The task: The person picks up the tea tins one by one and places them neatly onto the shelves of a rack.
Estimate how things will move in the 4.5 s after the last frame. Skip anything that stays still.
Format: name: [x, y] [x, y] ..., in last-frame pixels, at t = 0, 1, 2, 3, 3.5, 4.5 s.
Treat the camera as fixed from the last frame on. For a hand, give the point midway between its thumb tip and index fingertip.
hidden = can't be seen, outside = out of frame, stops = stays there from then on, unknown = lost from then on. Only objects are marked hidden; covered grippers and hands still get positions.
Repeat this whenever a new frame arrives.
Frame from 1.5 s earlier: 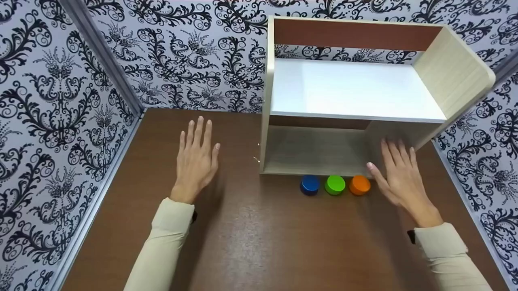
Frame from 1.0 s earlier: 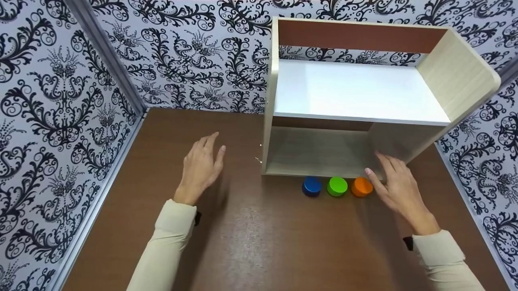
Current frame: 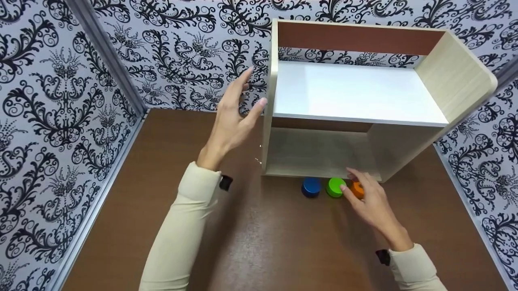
left hand: [261, 85] [283, 69] stops
right hand: [345, 181] [333, 193] [357, 189] [364, 188] [362, 189] [359, 188]

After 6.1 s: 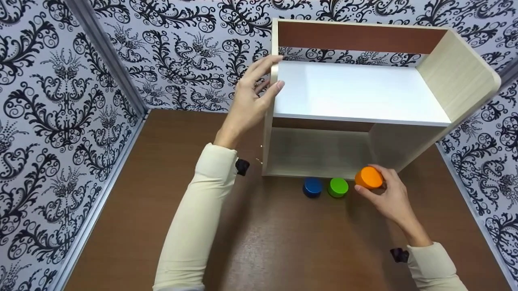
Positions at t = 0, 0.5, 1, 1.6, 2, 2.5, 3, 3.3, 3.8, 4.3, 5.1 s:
orange tea tin: [368, 179] [363, 171] [356, 161] [346, 141] [342, 128] [337, 111] [332, 96] [328, 89] [323, 84] [318, 84] [312, 89]
right hand: [364, 179] [358, 171] [349, 162] [338, 142] [334, 130] [329, 112] [323, 98] [320, 91] [316, 86] [311, 88] [306, 92]

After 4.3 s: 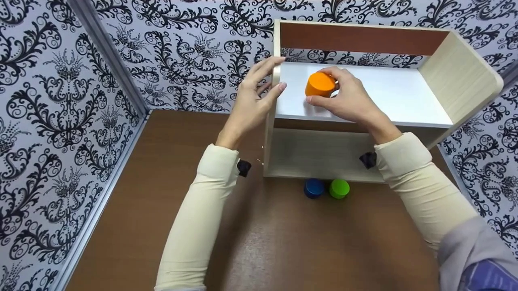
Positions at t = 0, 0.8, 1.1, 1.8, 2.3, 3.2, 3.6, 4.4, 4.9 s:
right hand: [313, 90] [308, 93] [308, 93] [309, 94] [309, 95] [310, 94] [314, 94] [322, 100] [326, 103]

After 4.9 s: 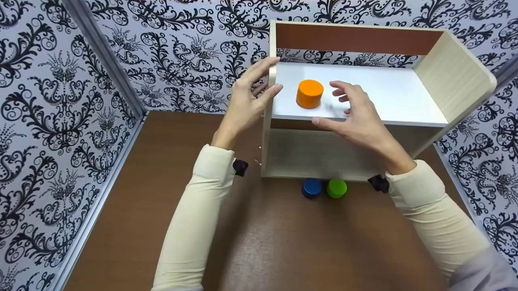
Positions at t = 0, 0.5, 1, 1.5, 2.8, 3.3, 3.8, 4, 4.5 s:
right hand: [322, 103] [330, 110] [339, 119] [345, 135] [348, 166] [348, 175] [346, 182] [345, 185] [345, 189]

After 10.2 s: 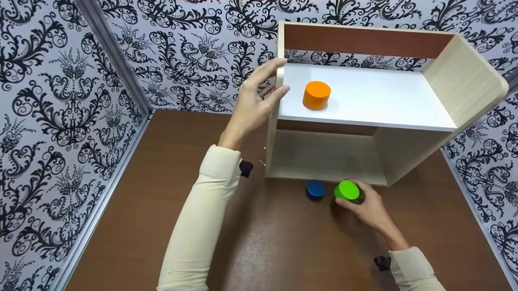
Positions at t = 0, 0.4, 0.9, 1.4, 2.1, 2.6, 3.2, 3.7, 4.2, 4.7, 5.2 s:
green tea tin: [346, 192] [349, 186] [348, 181] [352, 175] [359, 166] [366, 155] [375, 136] [381, 120] [384, 105] [383, 92] [377, 89]
right hand: [343, 192] [345, 188] [344, 182] [349, 176] [355, 167] [361, 157] [370, 137] [376, 120] [378, 104] [375, 92] [371, 89]

